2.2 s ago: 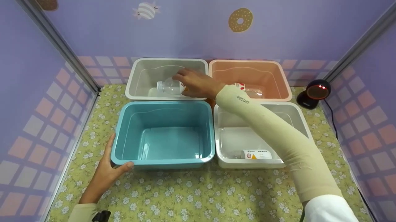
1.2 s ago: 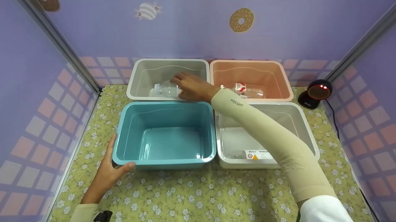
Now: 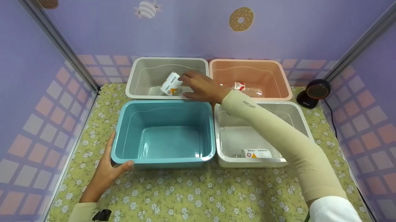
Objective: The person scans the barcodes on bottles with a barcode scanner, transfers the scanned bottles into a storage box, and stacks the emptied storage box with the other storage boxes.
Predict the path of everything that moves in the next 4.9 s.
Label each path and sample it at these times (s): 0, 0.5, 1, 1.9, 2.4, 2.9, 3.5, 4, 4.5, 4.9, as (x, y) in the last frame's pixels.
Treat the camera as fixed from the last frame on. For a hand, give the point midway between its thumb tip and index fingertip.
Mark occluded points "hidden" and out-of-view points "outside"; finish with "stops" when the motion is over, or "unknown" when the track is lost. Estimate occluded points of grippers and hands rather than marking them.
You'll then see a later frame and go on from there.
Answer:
clear plastic bottle with white and orange label: (172, 84) (183, 91) stops
right hand: (178, 86) (190, 86) (200, 90) (222, 96) (232, 113) (235, 128) (233, 137) (235, 143) (237, 149) (236, 152)

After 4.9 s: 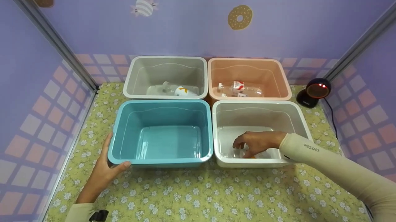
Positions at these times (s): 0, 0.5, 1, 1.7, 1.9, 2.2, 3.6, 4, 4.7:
clear plastic bottle with white and orange label: (249, 153) (249, 153) (247, 153) (248, 142) (249, 138) (251, 135) (268, 108) (278, 102) (292, 94)
right hand: (235, 152) (237, 151) (238, 151) (240, 139) (241, 136) (244, 131) (262, 104) (273, 98) (288, 91)

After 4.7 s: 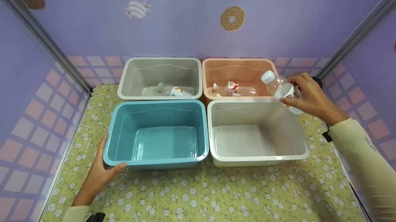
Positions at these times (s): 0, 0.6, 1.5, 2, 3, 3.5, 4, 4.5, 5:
clear plastic bottle with white and orange label: (285, 93) (292, 91) (301, 95) (307, 95) (317, 98) (320, 98) (321, 96) (318, 92) (315, 86)
right hand: (281, 90) (289, 89) (298, 91) (304, 93) (314, 97) (317, 97) (316, 94) (314, 90) (311, 84)

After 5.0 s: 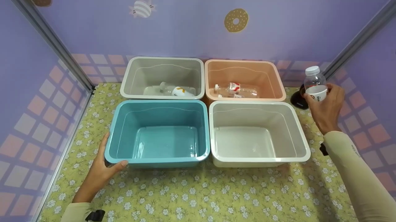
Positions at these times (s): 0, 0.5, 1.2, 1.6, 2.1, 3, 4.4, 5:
clear plastic bottle with white and orange label: (316, 89) (310, 84) (299, 82) (292, 81) (284, 82) (269, 80) (234, 82) (225, 83)
right hand: (312, 87) (308, 82) (297, 81) (291, 80) (282, 81) (267, 80) (232, 82) (222, 82)

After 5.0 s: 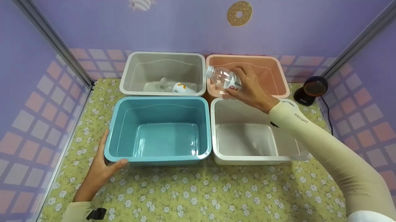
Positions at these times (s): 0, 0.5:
clear plastic bottle with white and orange label: (228, 80) (218, 79)
right hand: (224, 78) (215, 77)

